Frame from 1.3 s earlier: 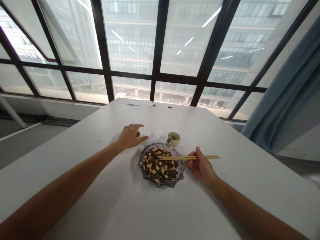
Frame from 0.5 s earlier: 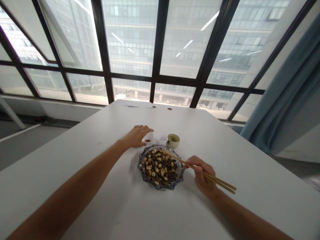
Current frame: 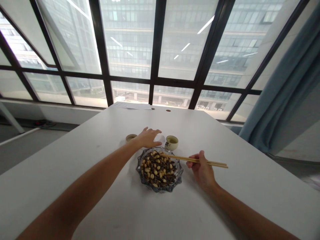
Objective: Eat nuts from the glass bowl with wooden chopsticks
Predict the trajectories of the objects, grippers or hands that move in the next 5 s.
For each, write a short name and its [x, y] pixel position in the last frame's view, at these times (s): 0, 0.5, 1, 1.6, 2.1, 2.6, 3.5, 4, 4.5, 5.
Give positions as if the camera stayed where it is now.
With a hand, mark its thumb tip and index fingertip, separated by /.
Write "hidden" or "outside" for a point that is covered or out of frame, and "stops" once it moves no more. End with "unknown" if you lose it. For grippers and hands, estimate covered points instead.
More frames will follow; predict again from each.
pair of wooden chopsticks: [194, 160] [195, 161] [196, 160] [209, 164] [210, 157] [198, 169] [201, 169] [191, 167] [189, 161] [184, 164]
left hand: [161, 143]/[161, 133] [158, 143]/[164, 134] [170, 143]/[168, 132] [172, 150]/[179, 137] [173, 147]/[175, 135] [152, 137]/[152, 133] [138, 140]/[135, 134] stops
right hand: [202, 151]/[191, 159] [203, 151]/[192, 159] [204, 151]/[193, 158] [207, 159]/[197, 159] [212, 148]/[199, 153] [194, 154]/[190, 173] [194, 159]/[186, 166] [182, 161]/[179, 166] [191, 151]/[186, 159] [189, 152]/[184, 162]

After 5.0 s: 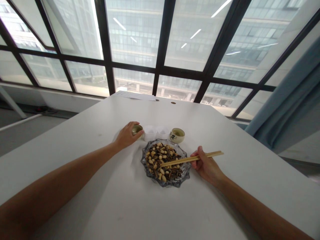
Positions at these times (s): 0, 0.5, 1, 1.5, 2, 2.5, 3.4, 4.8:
pair of wooden chopsticks: [192, 159] [211, 159] [212, 162] [203, 154] [206, 159] [198, 157] [201, 157] [202, 157]
left hand: [142, 131]/[139, 125] [142, 131]/[139, 125] [142, 131]/[139, 125] [142, 131]/[140, 125] [142, 131]/[140, 125] [142, 130]/[139, 124] [142, 131]/[139, 124] [144, 138]/[144, 126]
right hand: [199, 147]/[191, 157] [213, 145]/[204, 161] [207, 151]/[199, 165] [209, 144]/[197, 153] [197, 151]/[194, 160] [199, 148]/[192, 154] stops

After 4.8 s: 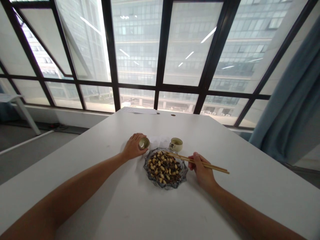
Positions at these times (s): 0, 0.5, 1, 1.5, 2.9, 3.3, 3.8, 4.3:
pair of wooden chopsticks: [198, 163] [197, 162] [198, 162] [197, 164] [203, 163] [198, 157] [188, 152] [189, 145]
left hand: [146, 148]/[146, 137] [144, 144]/[143, 135] [143, 141]/[139, 134] [155, 145]/[158, 134] [162, 145]/[169, 135] [162, 146]/[167, 135] [162, 145]/[169, 136] [163, 144]/[165, 133]
right hand: [194, 153]/[188, 159] [195, 151]/[188, 158] [197, 152]/[189, 158] [195, 154]/[189, 160] [202, 153]/[193, 158] [193, 147]/[189, 153] [180, 146]/[179, 150] [182, 138]/[181, 146]

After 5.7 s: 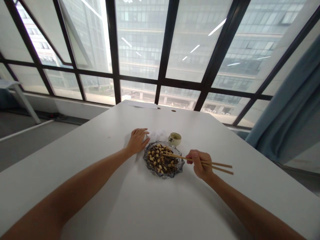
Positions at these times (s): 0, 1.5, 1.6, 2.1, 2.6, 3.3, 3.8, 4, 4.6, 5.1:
pair of wooden chopsticks: [198, 161] [191, 152] stops
left hand: [149, 138]/[150, 134] [147, 136]/[139, 125] [148, 137]/[142, 125] [147, 136]/[144, 130] [148, 139]/[148, 134] [148, 139]/[148, 134] [148, 138]/[144, 129] stops
right hand: [193, 151]/[187, 161] [196, 142]/[189, 151] [196, 143]/[188, 151] [195, 143]/[187, 151] [196, 143]/[189, 151] [195, 140]/[191, 150] [196, 141]/[191, 150] [195, 141]/[190, 151] [192, 142]/[188, 153] [196, 141]/[192, 151]

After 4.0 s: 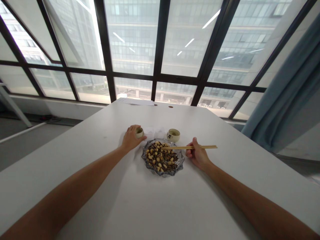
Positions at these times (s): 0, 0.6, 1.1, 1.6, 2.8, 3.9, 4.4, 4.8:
left hand: [145, 136]/[141, 127] [145, 137]/[142, 128] [144, 137]/[142, 128] [144, 137]/[142, 129] [144, 138]/[146, 127] [145, 135]/[140, 126] [151, 137]/[154, 125] [151, 134]/[149, 123]

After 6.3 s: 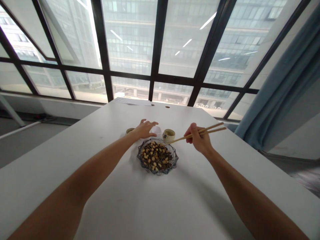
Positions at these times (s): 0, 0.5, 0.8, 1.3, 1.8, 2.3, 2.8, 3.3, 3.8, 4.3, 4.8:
pair of wooden chopsticks: [195, 134] [180, 143] [183, 143] [182, 142] [180, 144] [184, 142] [183, 142] [186, 141] [189, 133] [191, 133] [187, 139]
left hand: [156, 135]/[158, 125] [137, 136]/[135, 128] [138, 139]/[137, 131] [137, 139]/[136, 130] [137, 139]/[132, 126] [138, 139]/[131, 123] [137, 139]/[131, 124] stops
right hand: [190, 123]/[184, 137] [173, 136]/[173, 146] [182, 131]/[176, 146] [176, 134]/[174, 145] [172, 137]/[172, 148] [173, 137]/[176, 146] [172, 138]/[176, 148] [175, 136]/[178, 146] [189, 120]/[186, 132] [188, 121]/[185, 133] [175, 134]/[178, 143]

